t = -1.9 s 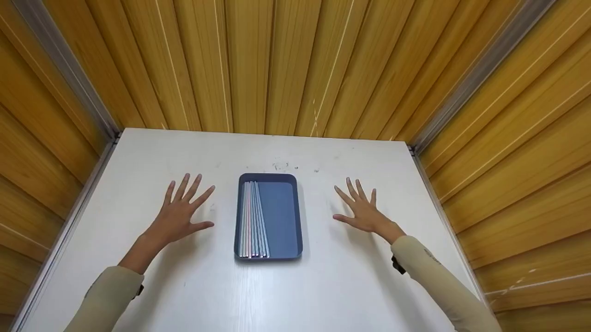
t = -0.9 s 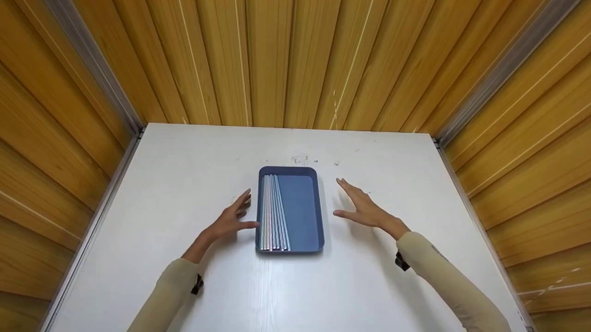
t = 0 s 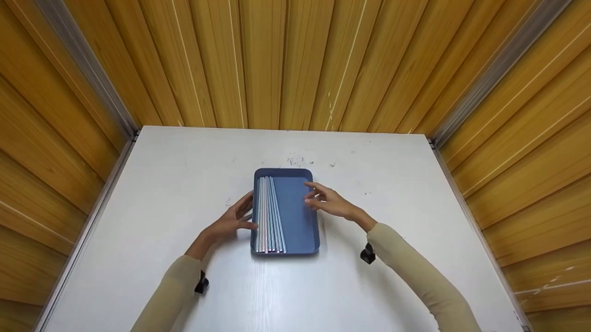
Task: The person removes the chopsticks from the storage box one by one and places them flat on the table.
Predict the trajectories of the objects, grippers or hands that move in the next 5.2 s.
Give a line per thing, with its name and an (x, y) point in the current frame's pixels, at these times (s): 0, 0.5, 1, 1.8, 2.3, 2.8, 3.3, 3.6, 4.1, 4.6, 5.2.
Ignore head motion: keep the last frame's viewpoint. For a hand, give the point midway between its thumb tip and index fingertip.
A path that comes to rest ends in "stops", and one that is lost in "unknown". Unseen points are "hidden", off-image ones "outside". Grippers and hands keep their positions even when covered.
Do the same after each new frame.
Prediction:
light blue chopstick: (279, 215) (279, 215) (279, 215) (283, 212) (288, 208) (303, 204) (319, 196) (327, 195) (332, 202) (331, 211) (327, 212)
right hand: (309, 195) (293, 198) (283, 203) (283, 205) (290, 199) (305, 193) (321, 186) (330, 186) (334, 192) (334, 201) (329, 203)

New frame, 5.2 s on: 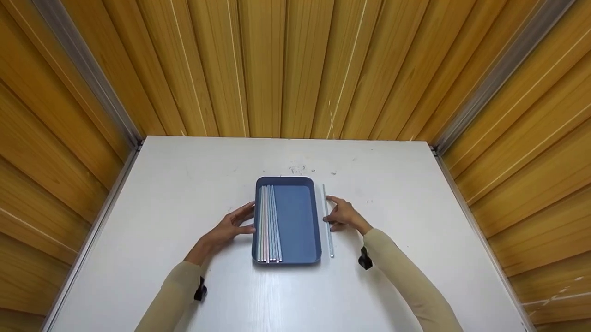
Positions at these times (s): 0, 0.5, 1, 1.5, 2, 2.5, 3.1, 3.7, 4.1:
light blue chopstick: (276, 222) (276, 222) (276, 222) (276, 222) (277, 223) (279, 222) (280, 222) (287, 221) (293, 217)
right hand: (330, 211) (336, 208) (319, 199) (291, 202) (281, 213) (281, 214) (281, 213) (288, 213) (295, 209)

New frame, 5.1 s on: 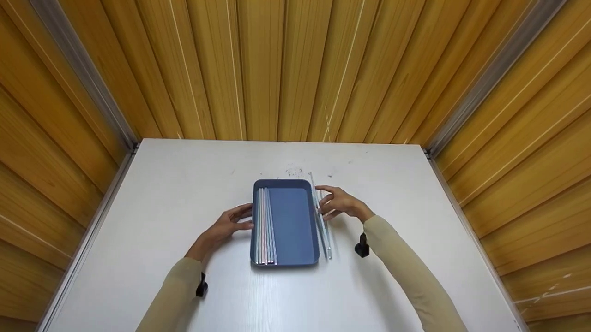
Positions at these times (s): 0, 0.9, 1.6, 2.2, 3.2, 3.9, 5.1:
light blue chopstick: (319, 211) (335, 214) (337, 222) stops
right hand: (323, 202) (340, 207) (341, 214) (337, 215) (338, 202) (298, 205) (278, 219)

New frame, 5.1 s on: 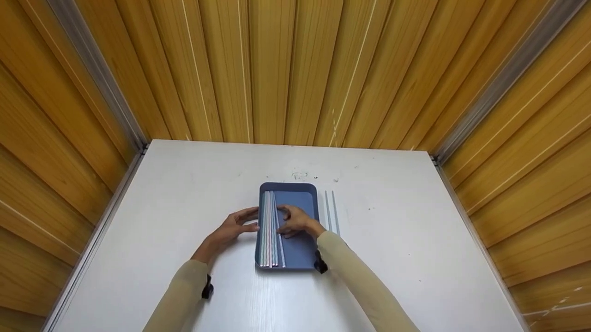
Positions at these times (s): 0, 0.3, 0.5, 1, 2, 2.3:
lavender chopstick: (279, 229) (279, 229) (279, 228) (281, 225) (296, 223) (306, 217)
right hand: (282, 222) (282, 221) (282, 221) (283, 219) (300, 214) (310, 210)

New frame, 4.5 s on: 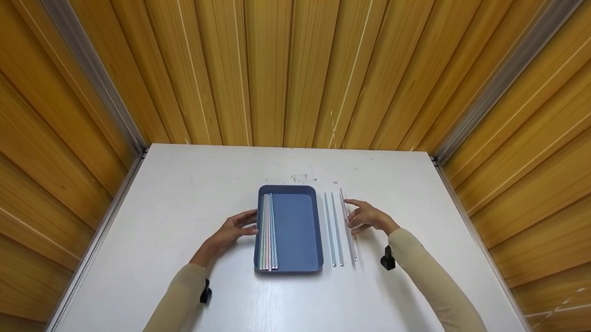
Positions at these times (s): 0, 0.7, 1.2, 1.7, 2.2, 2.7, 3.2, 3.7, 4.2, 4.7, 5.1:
right hand: (352, 216) (348, 220) (349, 220) (349, 208) (332, 200) (308, 200) (289, 215) (282, 222) stops

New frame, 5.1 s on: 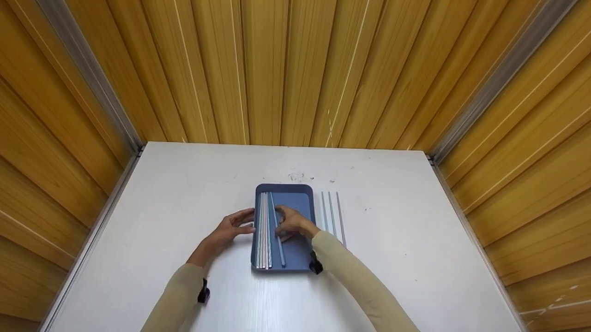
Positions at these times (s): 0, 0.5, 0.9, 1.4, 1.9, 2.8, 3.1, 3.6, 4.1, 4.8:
light blue chopstick: (278, 229) (279, 226) (279, 225) (283, 222) (295, 218) (323, 214) (333, 218) (348, 223) (353, 226) (353, 228)
right hand: (279, 223) (282, 220) (282, 220) (286, 215) (299, 211) (328, 207) (339, 210) (354, 217) (358, 221) (356, 225)

